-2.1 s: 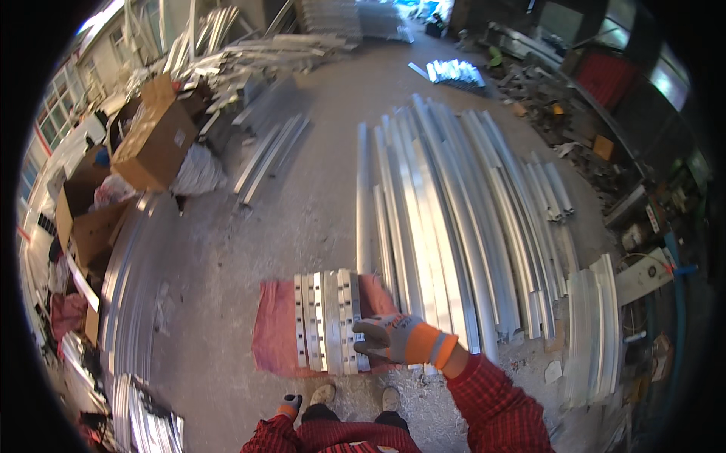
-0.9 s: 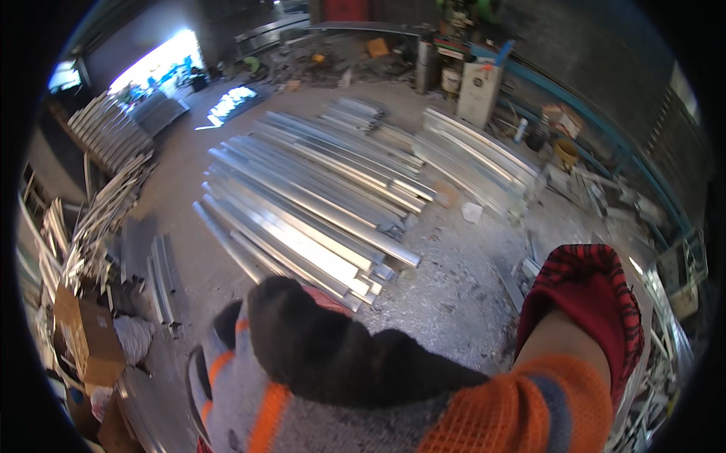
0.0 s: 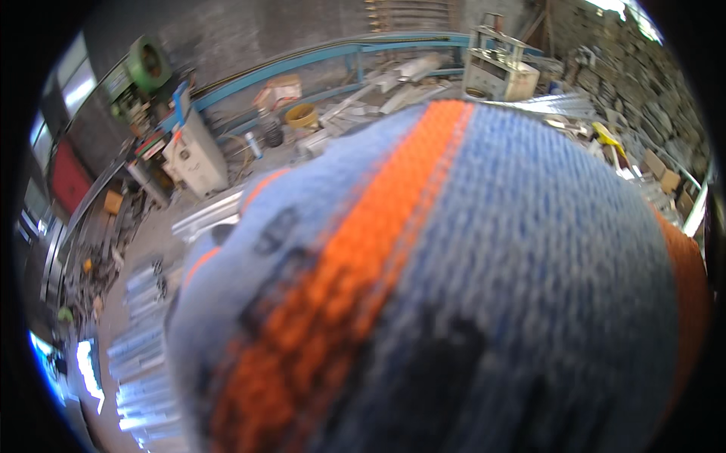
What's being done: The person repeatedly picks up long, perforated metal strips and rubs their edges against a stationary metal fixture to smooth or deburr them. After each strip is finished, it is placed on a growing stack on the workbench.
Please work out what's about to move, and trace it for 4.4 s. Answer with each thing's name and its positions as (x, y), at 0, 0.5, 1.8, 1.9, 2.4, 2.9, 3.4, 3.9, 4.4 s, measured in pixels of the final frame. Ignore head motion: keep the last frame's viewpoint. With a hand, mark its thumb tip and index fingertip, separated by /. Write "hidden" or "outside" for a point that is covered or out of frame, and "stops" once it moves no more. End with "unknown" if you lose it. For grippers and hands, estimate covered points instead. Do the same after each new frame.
pair of perforated metal strips: (474, 228) (474, 228) (499, 229) (504, 229) (493, 280) (473, 297) (554, 337) (581, 372) (577, 382)
left hand: (320, 369)/(316, 366) (376, 285)/(364, 268) (472, 260)/(461, 262) (482, 251)/(469, 255) (465, 309)/(456, 308) (464, 340)/(471, 323) (491, 391)/(497, 365) (550, 425)/(544, 415) (529, 435)/(529, 426)
right hand: (353, 385)/(313, 342) (425, 291)/(431, 282) (491, 246)/(480, 249) (495, 246)/(485, 252) (470, 305)/(475, 310) (474, 324)/(479, 317) (536, 350)/(540, 347) (572, 384)/(571, 382) (565, 392)/(579, 386)

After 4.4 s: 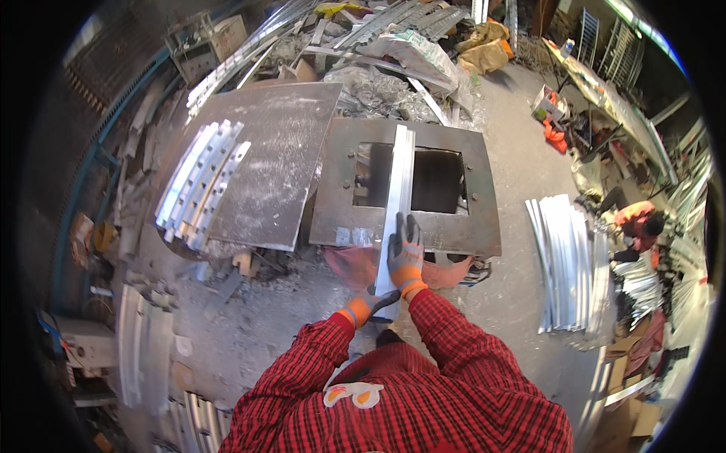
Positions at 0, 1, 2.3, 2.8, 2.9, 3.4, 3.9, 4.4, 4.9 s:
pair of perforated metal strips: (397, 217) (403, 161) (397, 188) (390, 236) (390, 215) (391, 176) (390, 242) (393, 167) (393, 230)
left hand: (395, 300)/(394, 290) (411, 230)/(410, 228) (406, 267)/(404, 264) (397, 324)/(399, 323) (399, 295)/(406, 301) (410, 244)/(405, 238) (402, 335)/(394, 322) (410, 238)/(405, 236) (408, 318)/(402, 306)
right hand: (386, 238)/(401, 218) (389, 178)/(401, 153) (386, 213)/(396, 186) (385, 271)/(399, 239) (393, 242)/(406, 213) (382, 196)/(398, 171) (380, 288)/(398, 256) (399, 191)/(410, 172) (384, 247)/(389, 218)

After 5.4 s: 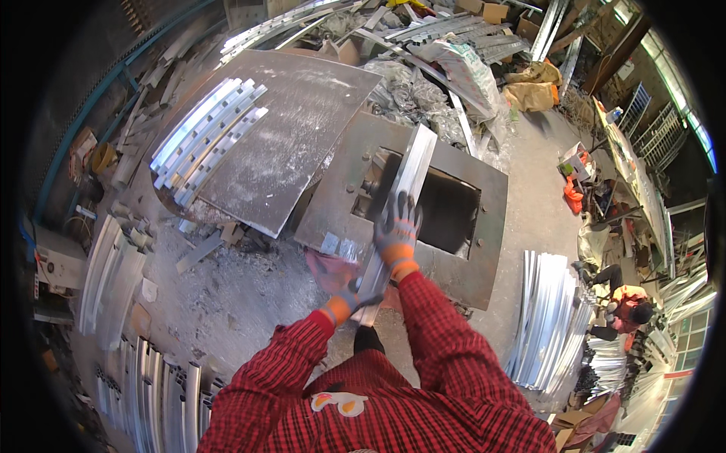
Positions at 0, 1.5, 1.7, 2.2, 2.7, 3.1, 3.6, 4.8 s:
pair of perforated metal strips: (397, 217) (401, 192) (405, 220) (395, 263) (413, 198) (390, 265) (393, 236) (394, 254)
left hand: (382, 299)/(375, 285) (394, 263)/(385, 257) (386, 295)/(384, 287) (371, 336)/(365, 322) (397, 267)/(391, 263) (363, 348)/(345, 337) (371, 311)/(362, 294) (373, 335)/(365, 324)
right hand: (380, 218)/(395, 193) (380, 202)/(397, 180) (375, 241)/(389, 218) (361, 287)/(373, 261) (386, 211)/(400, 182) (356, 300)/(377, 272) (371, 274)/(379, 262) (373, 263)/(389, 233)

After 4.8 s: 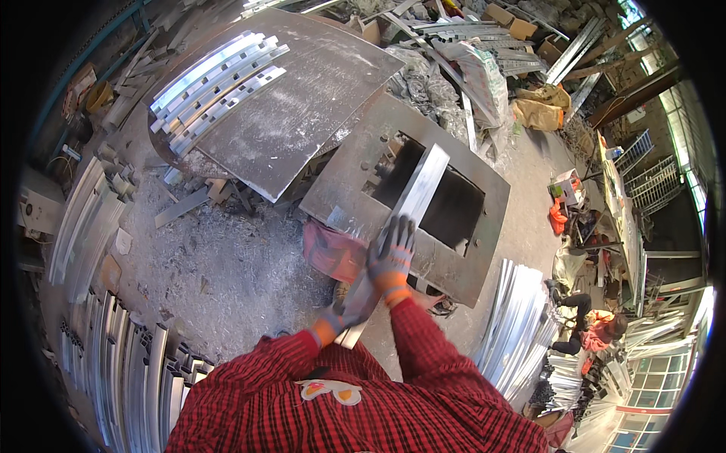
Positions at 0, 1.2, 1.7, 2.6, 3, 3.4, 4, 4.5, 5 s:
pair of perforated metal strips: (396, 239) (376, 252) (388, 251) (400, 236) (409, 204) (380, 252) (416, 189) (375, 246) (380, 250)
left hand: (363, 318)/(353, 305) (335, 314)/(347, 320) (327, 302)/(341, 313) (372, 314)/(365, 304) (374, 274)/(365, 270) (334, 335)/(331, 322) (392, 253)/(380, 238) (331, 332)/(324, 317) (340, 328)/(337, 314)
right hand: (373, 244)/(395, 217) (367, 278)/(360, 267) (389, 283)/(370, 277) (378, 280)/(392, 261) (409, 207)/(435, 191) (358, 245)/(384, 221) (410, 157)/(428, 144) (353, 242)/(380, 218) (379, 273)/(364, 265)

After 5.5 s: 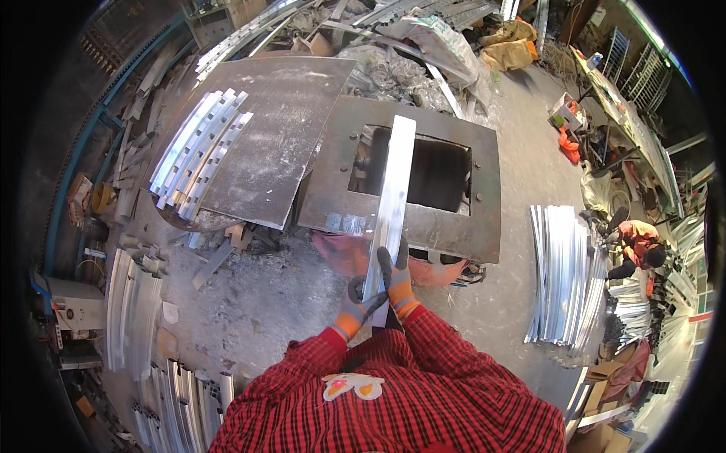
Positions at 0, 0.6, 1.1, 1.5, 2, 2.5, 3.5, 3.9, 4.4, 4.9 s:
pair of perforated metal strips: (391, 212) (388, 186) (377, 235) (361, 220) (329, 207) (355, 263) (394, 170) (391, 257) (398, 158) (386, 244)
left hand: (381, 294)/(366, 276) (387, 258)/(371, 249) (374, 328)/(340, 309) (354, 345)/(341, 320) (348, 341)/(339, 314) (324, 349)/(326, 325) (396, 240)/(392, 231) (385, 349)/(376, 336) (400, 212)/(390, 207) (373, 334)/(366, 321)
right hand: (380, 251)/(394, 234) (365, 190)/(371, 163) (401, 225)/(377, 223) (380, 209)/(342, 203) (341, 234)/(316, 216) (356, 271)/(330, 272) (370, 168)/(386, 139) (367, 284)/(378, 251) (384, 146)/(393, 124) (360, 269)/(367, 239)

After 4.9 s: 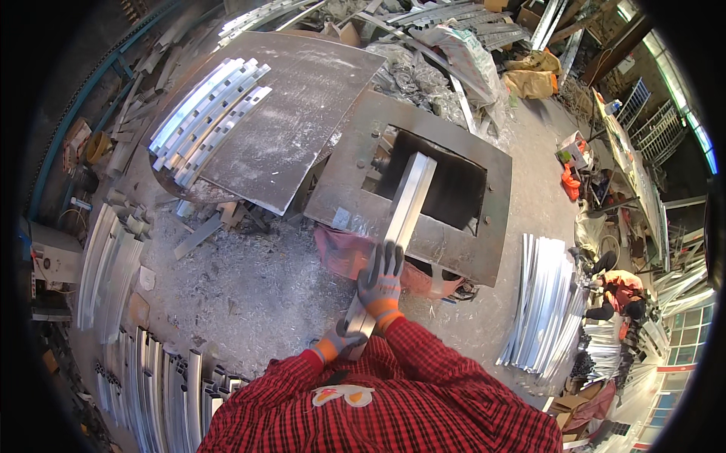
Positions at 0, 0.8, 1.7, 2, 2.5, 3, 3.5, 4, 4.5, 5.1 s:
pair of perforated metal strips: (391, 251) (421, 175) (400, 211) (414, 176) (386, 269) (412, 176) (387, 254) (398, 199) (413, 201) (397, 230)
left hand: (361, 339)/(354, 324) (417, 231)/(402, 225) (391, 282)/(386, 275) (406, 234)/(393, 229) (366, 351)/(356, 335) (403, 231)/(386, 229) (367, 334)/(355, 318) (383, 273)/(384, 267) (401, 272)/(399, 262) (377, 310)/(369, 291)
right hand: (362, 272)/(376, 243) (404, 170)/(424, 148) (393, 225)/(410, 202) (397, 161)/(416, 137) (365, 280)/(382, 253) (400, 160)/(415, 138) (371, 258)/(389, 233) (390, 198)/(406, 176) (392, 218)/(405, 185) (377, 251)/(398, 220)

